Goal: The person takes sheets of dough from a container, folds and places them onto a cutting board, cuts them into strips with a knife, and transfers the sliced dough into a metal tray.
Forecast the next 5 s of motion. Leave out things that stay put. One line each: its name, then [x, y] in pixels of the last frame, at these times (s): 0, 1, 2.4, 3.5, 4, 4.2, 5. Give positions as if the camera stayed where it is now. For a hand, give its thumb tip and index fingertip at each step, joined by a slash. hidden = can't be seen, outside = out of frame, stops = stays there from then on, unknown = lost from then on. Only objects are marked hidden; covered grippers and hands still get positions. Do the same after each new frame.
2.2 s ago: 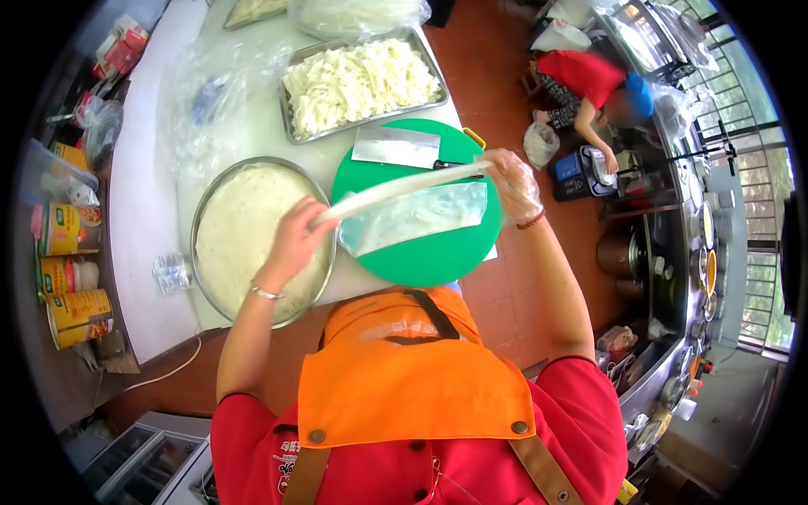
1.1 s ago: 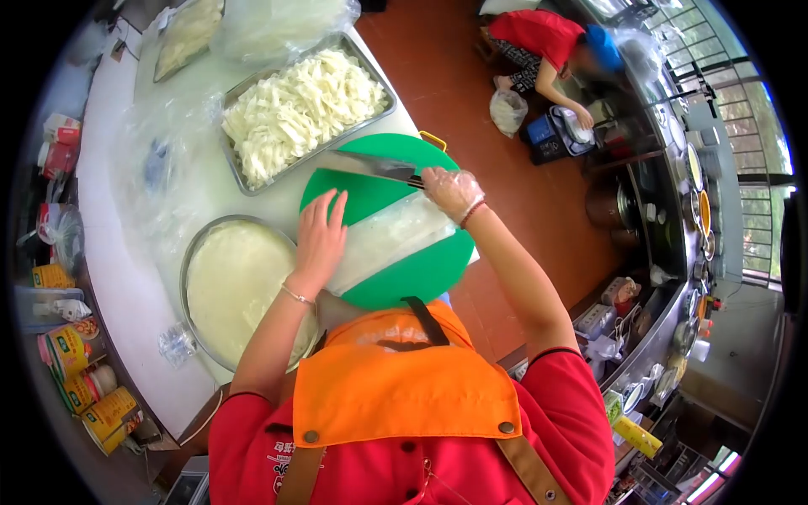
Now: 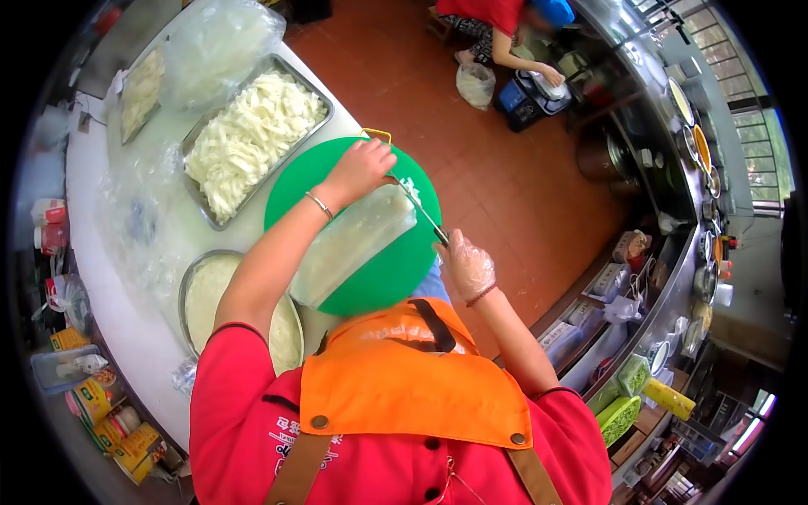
steel cleaver with black handle: [414, 203] [394, 214] [363, 234] [340, 261] [333, 266] [333, 265] [325, 279]
left hand: [388, 182]/[386, 167] [369, 194]/[364, 181] [336, 219]/[330, 208] [312, 236]/[306, 229] [305, 243]/[295, 234] [304, 250]/[294, 239] [303, 269]/[290, 253]
right hand: [436, 247]/[451, 242] [419, 256]/[435, 250] [390, 280]/[407, 272] [369, 297]/[386, 288] [360, 301]/[376, 293] [359, 299]/[374, 291] [352, 312]/[368, 304]

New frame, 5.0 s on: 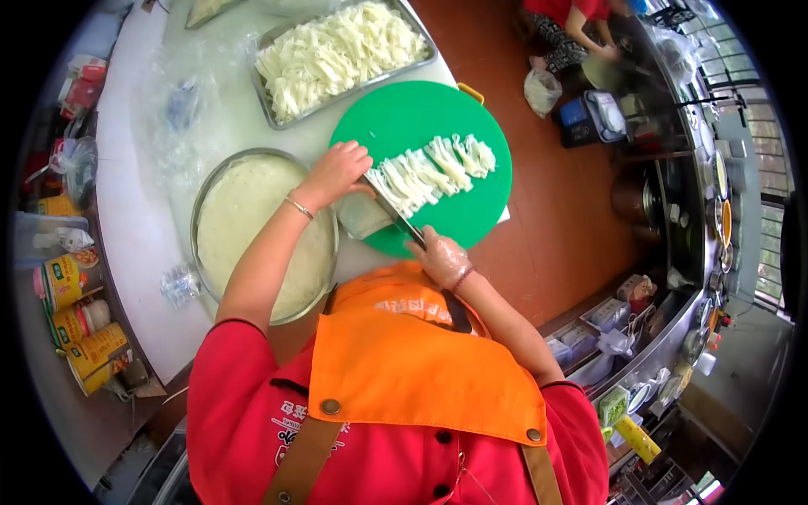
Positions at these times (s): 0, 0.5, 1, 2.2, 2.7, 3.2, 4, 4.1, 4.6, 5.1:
steel cleaver with black handle: [390, 207] [385, 195] [399, 156] [416, 115] [416, 115] [416, 115] [416, 115] [416, 115] [406, 126] [413, 173]
translucent dough sheet: [364, 216] [364, 216] [364, 216] [364, 216] [364, 216] [364, 216] [407, 193] [408, 187] [372, 178] [372, 178]
bunch of white dough strips: [431, 173] [431, 173] [431, 173] [406, 170] [322, 62] hidden hidden hidden hidden hidden
left hand: [370, 190]/[363, 169] [365, 175]/[353, 149] [359, 180]/[361, 174] [353, 125]/[362, 124] [273, 44]/[274, 43] [292, 126]/[292, 112] [383, 185]/[381, 171] [382, 173]/[381, 158] [377, 189]/[382, 163] [377, 168]/[369, 158]
right hand: [412, 249]/[429, 246] [414, 238]/[431, 234] [434, 208]/[450, 206] [363, 141]/[377, 125] [292, 44]/[302, 29] [372, 140]/[376, 138] [418, 186]/[414, 175] [439, 149]/[438, 134] [449, 151]/[454, 138] [449, 197]/[462, 187]

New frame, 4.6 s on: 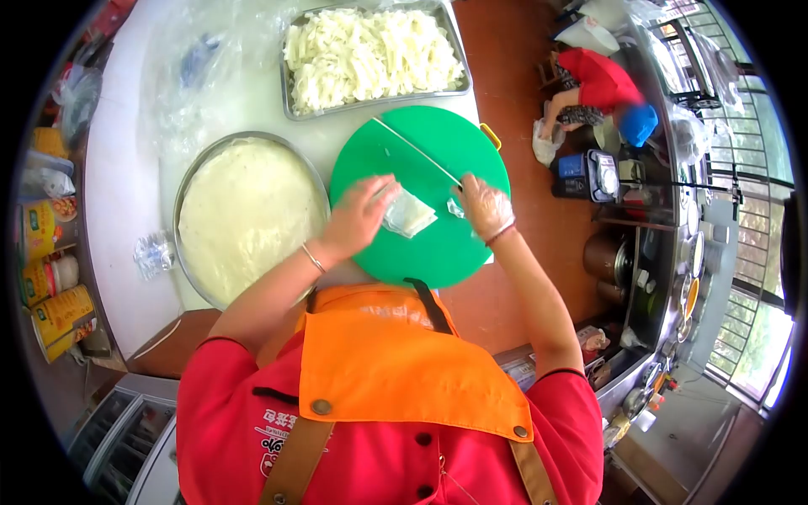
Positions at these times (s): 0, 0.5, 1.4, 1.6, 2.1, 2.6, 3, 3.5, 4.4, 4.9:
steel cleaver with black handle: [423, 154] [417, 203] [425, 206] [414, 210] [409, 207] [409, 207] [388, 194] [412, 205] [392, 220] [465, 214]
left hand: [384, 215]/[398, 193] [387, 192]/[383, 180] [395, 190]/[389, 175] [386, 195]/[381, 180] [376, 190]/[377, 179] [384, 234]/[395, 222] [383, 229]/[394, 215] [389, 242]/[398, 228] [378, 245]/[388, 231] [388, 243]/[395, 210]
right hand: [459, 192]/[467, 181] [448, 236]/[462, 230] [448, 241]/[468, 238] [437, 241]/[456, 237] [435, 246]/[454, 241] [445, 259]/[464, 253] [420, 239]/[441, 236] [442, 257]/[461, 251] [424, 262]/[444, 259] [477, 257]/[472, 271]

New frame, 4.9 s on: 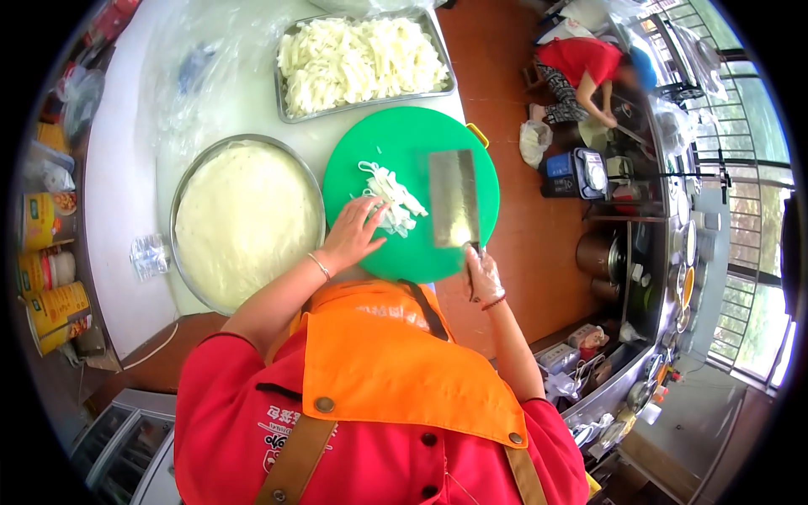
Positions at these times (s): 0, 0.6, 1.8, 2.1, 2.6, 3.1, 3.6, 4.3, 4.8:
steel cleaver with black handle: [456, 206] [392, 209] [415, 153] stops
small bunch of white dough strips: [394, 199] [379, 184] hidden hidden hidden hidden hidden hidden hidden
left hand: [382, 237]/[387, 203] [399, 197]/[379, 163] [351, 198]/[352, 190] [314, 96]/[312, 82] [231, 155]/[231, 154] [237, 156]/[231, 155] [227, 156]/[222, 157] [225, 156]/[219, 155] [231, 153]/[227, 152]
right hand: [470, 247]/[465, 262] [397, 254]/[400, 257] [445, 192]/[460, 184] [450, 203]/[461, 184] [441, 213]/[447, 192] [419, 209]/[423, 190] [412, 212]/[414, 192] [409, 217]/[412, 200] [408, 216]/[411, 200]

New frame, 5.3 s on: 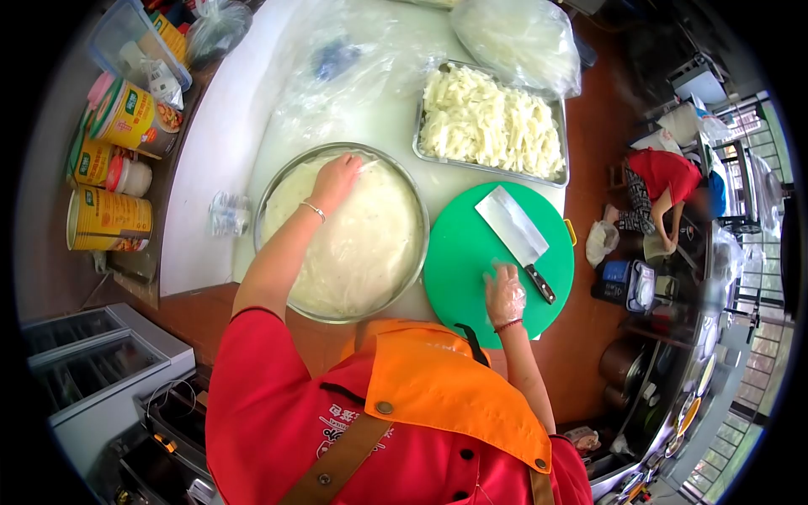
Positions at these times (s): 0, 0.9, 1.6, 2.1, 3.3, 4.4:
steel cleaver with black handle: [515, 234] [515, 234] [515, 234] [515, 234] [515, 234] [518, 195]
translucent dough sheet: [341, 234] [339, 238] [337, 230] [338, 229] [340, 256] [350, 259]
left hand: [356, 173]/[357, 168] [330, 233]/[325, 226] [333, 169]/[330, 168] [319, 158]/[318, 151] [288, 250]/[285, 235] [277, 259]/[276, 256]
right hand: [490, 278]/[496, 265] [381, 225]/[375, 220] [355, 226]/[352, 223] [361, 237]/[357, 234] [393, 229]/[396, 215] [534, 239]/[547, 234]

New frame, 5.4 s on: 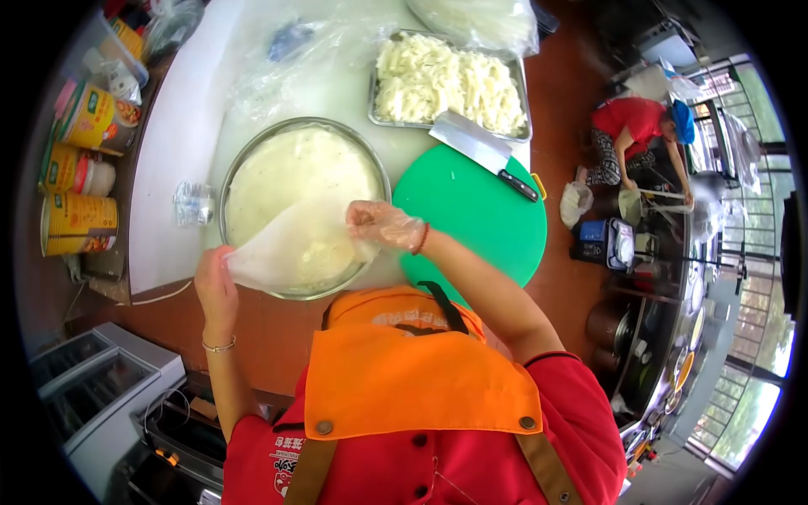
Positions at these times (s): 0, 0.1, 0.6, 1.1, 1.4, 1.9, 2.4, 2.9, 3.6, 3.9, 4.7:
translucent dough sheet: [300, 246] [306, 245] [478, 202] [474, 237] [471, 223] [458, 220] stops
translucent dough sheet: [300, 174] [300, 174] [300, 174] [300, 174] [300, 174] [300, 174] [307, 214] [306, 215] [309, 218] [318, 239] [304, 244]
left hand: [221, 260]/[227, 249] [217, 262]/[223, 251] [334, 191]/[348, 185] [396, 215]/[401, 213] [397, 200]/[398, 194] [313, 162]/[312, 154] [321, 134]/[316, 133] [320, 171]/[316, 168] [241, 208]/[241, 196] [266, 288]/[270, 277] [254, 244]/[250, 243]
right hand: [351, 234]/[353, 231] [366, 243]/[369, 239] [569, 229]/[572, 225] [538, 239]/[540, 238] [533, 217]/[539, 208] [524, 226]/[531, 212] [487, 234]/[489, 224] [380, 209]/[382, 186] [330, 193]/[328, 195] [360, 256]/[361, 252] [329, 248]/[327, 235]

